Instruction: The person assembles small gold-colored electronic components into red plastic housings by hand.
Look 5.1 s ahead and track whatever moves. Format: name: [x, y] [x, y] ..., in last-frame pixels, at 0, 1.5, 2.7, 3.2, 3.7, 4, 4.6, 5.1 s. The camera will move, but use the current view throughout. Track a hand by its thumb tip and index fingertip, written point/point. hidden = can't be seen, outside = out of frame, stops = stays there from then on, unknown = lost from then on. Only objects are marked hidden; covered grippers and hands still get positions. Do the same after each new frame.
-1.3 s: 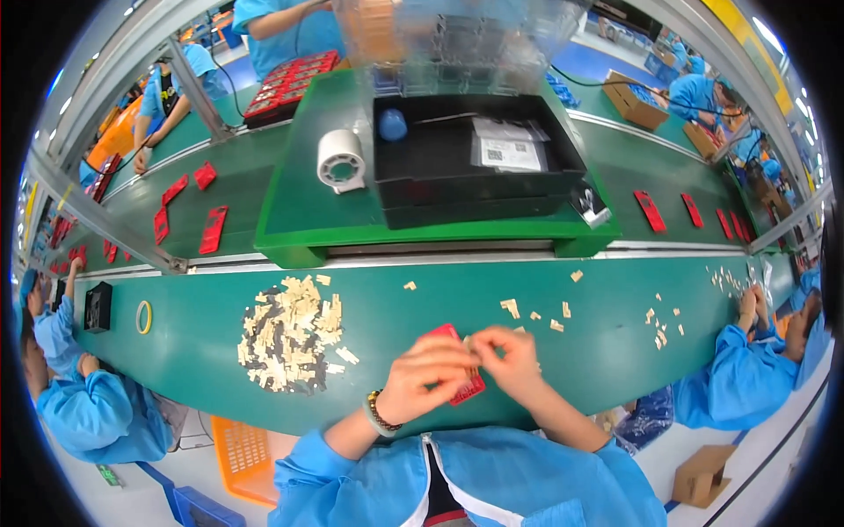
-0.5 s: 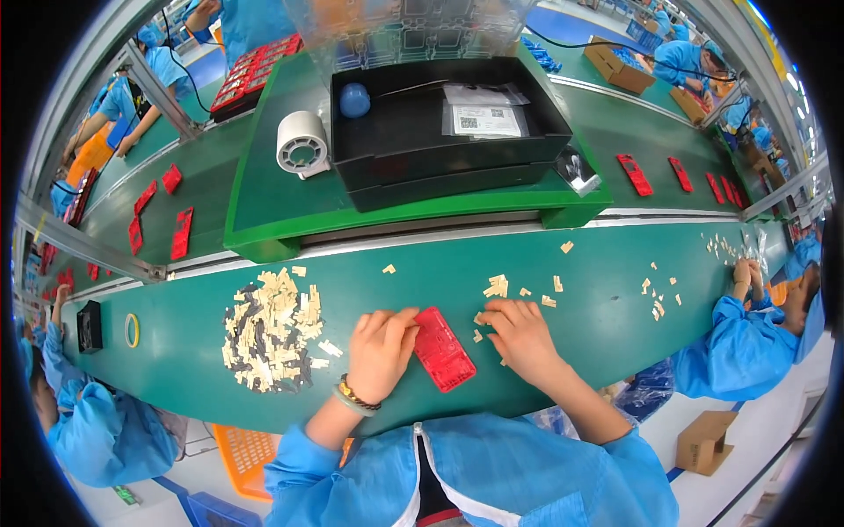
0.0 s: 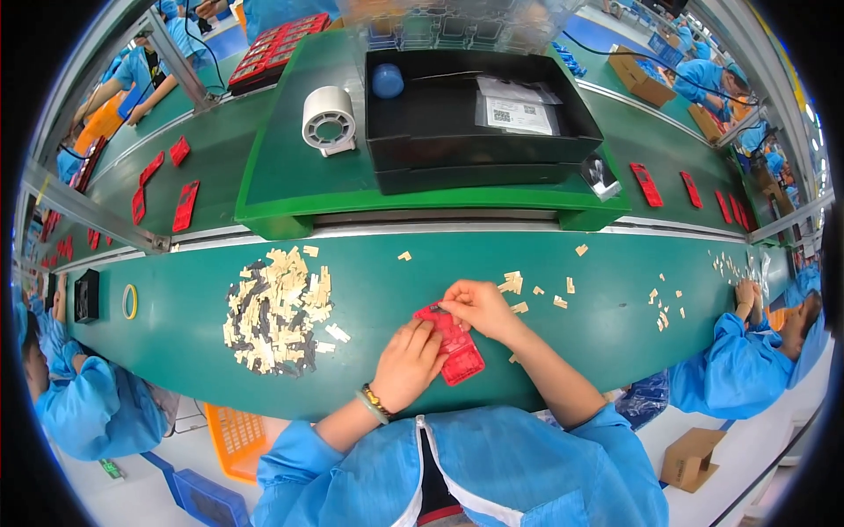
left hand: [438, 351]/[436, 331] [443, 353]/[438, 334] [437, 348]/[437, 329] [438, 343]/[438, 321] [441, 324]/[438, 297] [450, 355]/[445, 313] [416, 246]/[417, 211] [540, 328]/[543, 278]
right hand: [443, 304]/[446, 305] [435, 308]/[439, 306] [435, 305]/[439, 302] [449, 319]/[448, 307] [519, 277]/[521, 261] [513, 218]/[518, 199] [515, 223]/[509, 202] [647, 219]/[651, 202]

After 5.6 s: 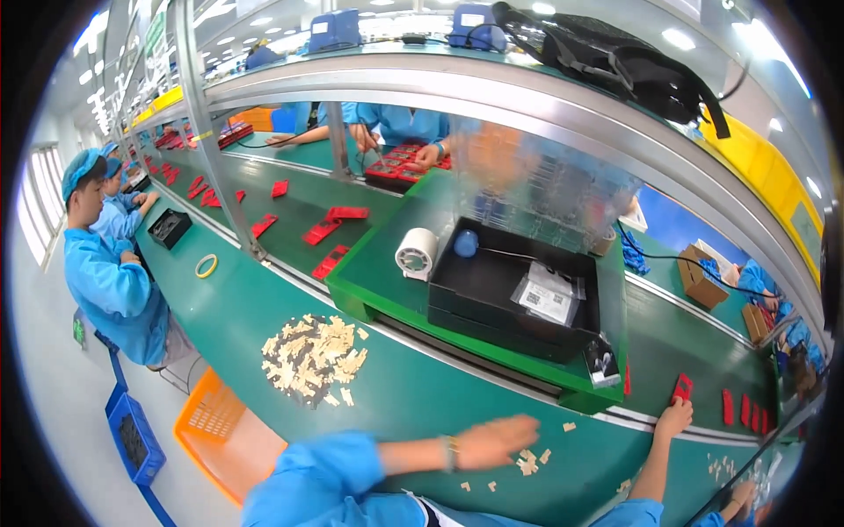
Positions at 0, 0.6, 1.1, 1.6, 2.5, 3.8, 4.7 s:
red plastic housing: [682, 391] [591, 445] [425, 452] [434, 456] stops
small gold and black component: hidden hidden [378, 380] [429, 437] [438, 464] hidden [445, 435]
left hand: [507, 461]/[530, 434] [337, 362]/[335, 358] [370, 384]/[372, 380] [424, 440]/[427, 434] [423, 463]/[435, 458] [430, 439]/[443, 423] [433, 469]/[444, 448]
right hand: [676, 407]/[679, 401] [561, 463]/[564, 461] [416, 451]/[419, 438] [437, 436]/[439, 428] [465, 458]/[474, 452] [456, 441]/[463, 438] [452, 437]/[458, 439]

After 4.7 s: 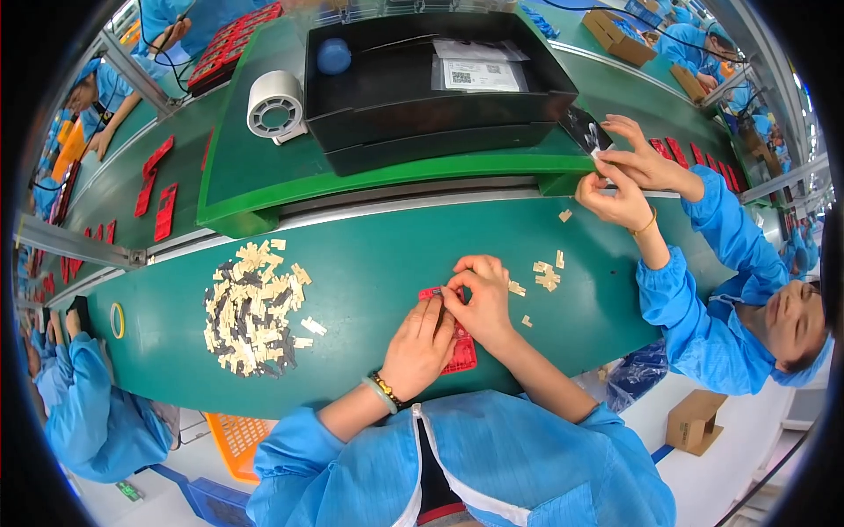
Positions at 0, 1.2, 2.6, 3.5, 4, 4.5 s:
small gold and black component: hidden hidden hidden [449, 275] [451, 286] [438, 320]
left hand: [452, 338]/[448, 310] [429, 321]/[425, 283] [235, 316]/[230, 312] [444, 282]/[443, 270] [443, 299]/[447, 301] [440, 335]/[440, 332]
right hand: [446, 291]/[455, 290] [464, 367]/[461, 353] [515, 332]/[513, 295] [459, 277]/[453, 265] [464, 291]/[457, 279] [452, 323]/[440, 319]

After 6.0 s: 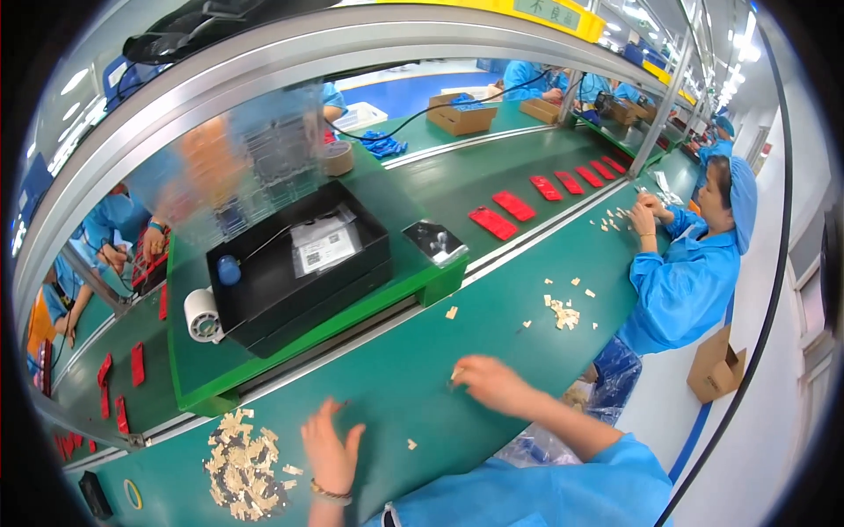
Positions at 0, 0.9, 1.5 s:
red plastic housing: [513, 206] [475, 250] [315, 442]
small gold and black component: [340, 404] [348, 428] hidden
left hand: [367, 431]/[342, 408] [342, 434]/[316, 408] [369, 421]/[350, 390]
right hand: [466, 395]/[457, 388] [496, 296]/[499, 296] [388, 424]/[383, 413]

